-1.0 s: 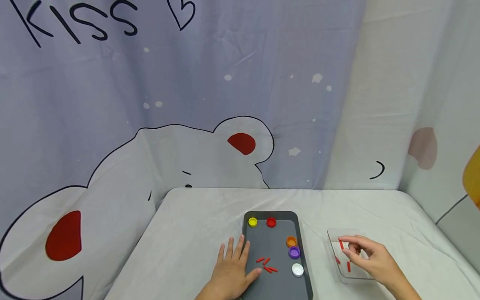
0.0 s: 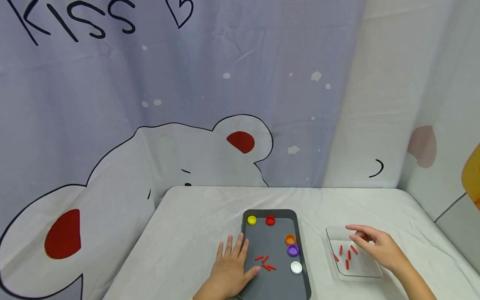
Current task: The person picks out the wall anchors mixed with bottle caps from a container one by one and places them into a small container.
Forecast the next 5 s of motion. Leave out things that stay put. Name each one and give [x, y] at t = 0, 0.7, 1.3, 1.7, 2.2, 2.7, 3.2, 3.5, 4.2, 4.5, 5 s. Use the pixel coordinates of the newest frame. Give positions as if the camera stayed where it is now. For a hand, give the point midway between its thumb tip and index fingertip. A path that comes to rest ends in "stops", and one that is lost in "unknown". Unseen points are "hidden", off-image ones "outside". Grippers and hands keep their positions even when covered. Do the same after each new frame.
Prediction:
red wall anchor: [266, 268] [266, 268] [266, 268] [266, 268] [266, 268] [266, 268] [266, 268] [266, 267] [267, 262] [273, 257] [292, 241]
right hand: [344, 230] [300, 239] [275, 257] [266, 263] [263, 264] [262, 266] [262, 267] [262, 268] [263, 262] [268, 255] [289, 242]

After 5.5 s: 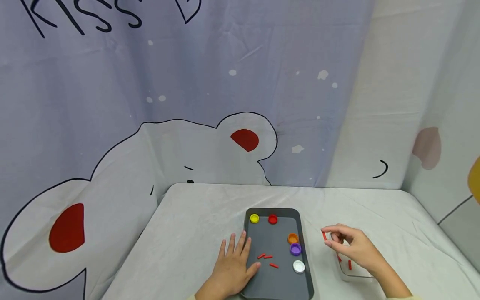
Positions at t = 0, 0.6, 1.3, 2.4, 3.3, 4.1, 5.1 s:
red wall anchor: [325, 236] [347, 233] [344, 249] stops
right hand: [320, 235] [342, 233] [348, 233] [300, 240] [271, 261] stops

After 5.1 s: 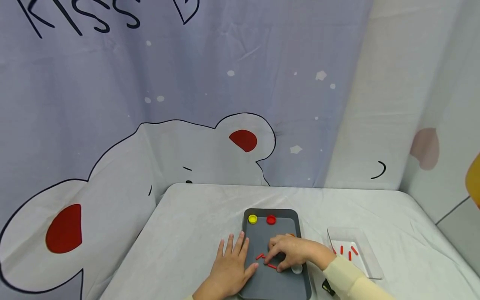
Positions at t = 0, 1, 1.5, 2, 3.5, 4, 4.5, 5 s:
red wall anchor: [272, 267] [273, 266] [273, 266] [275, 268] [349, 235] [353, 233] [359, 260] [359, 260]
right hand: [268, 266] [270, 267] [270, 267] [271, 269] [346, 235] [349, 233] [332, 227] [295, 235]

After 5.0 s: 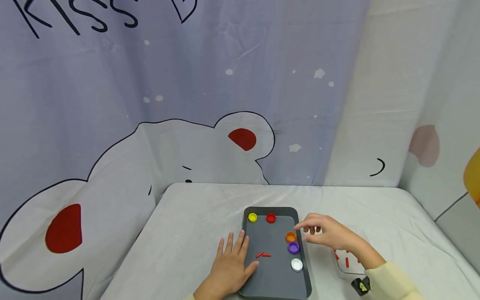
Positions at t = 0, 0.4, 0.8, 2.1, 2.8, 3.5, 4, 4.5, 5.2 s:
red wall anchor: [266, 255] [266, 255] [266, 255] [266, 256] [266, 256] [266, 253] [273, 249] [297, 240] [348, 232]
red wall anchor: [259, 254] [259, 254] [259, 254] [258, 253] [252, 250] [246, 247] stops
right hand: [295, 233] [278, 245] [267, 253] [264, 255] [263, 256] [264, 254] [270, 249] [294, 241] [343, 234]

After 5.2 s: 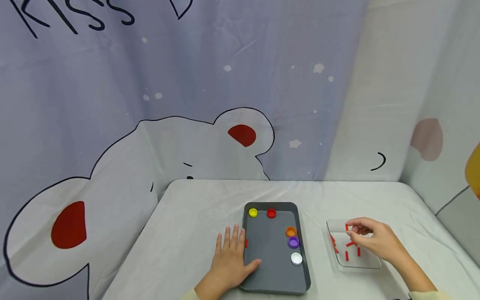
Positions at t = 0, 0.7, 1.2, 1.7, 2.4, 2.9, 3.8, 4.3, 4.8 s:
red wall anchor: [347, 227] [346, 237] stops
red wall anchor: [247, 243] [247, 243] [247, 243] [247, 243] [247, 243] [247, 243] [248, 238] [258, 234] [286, 226]
right hand: [342, 229] [344, 222] [314, 217] [271, 224] [250, 242] [246, 242] [247, 241] [258, 236] [283, 225]

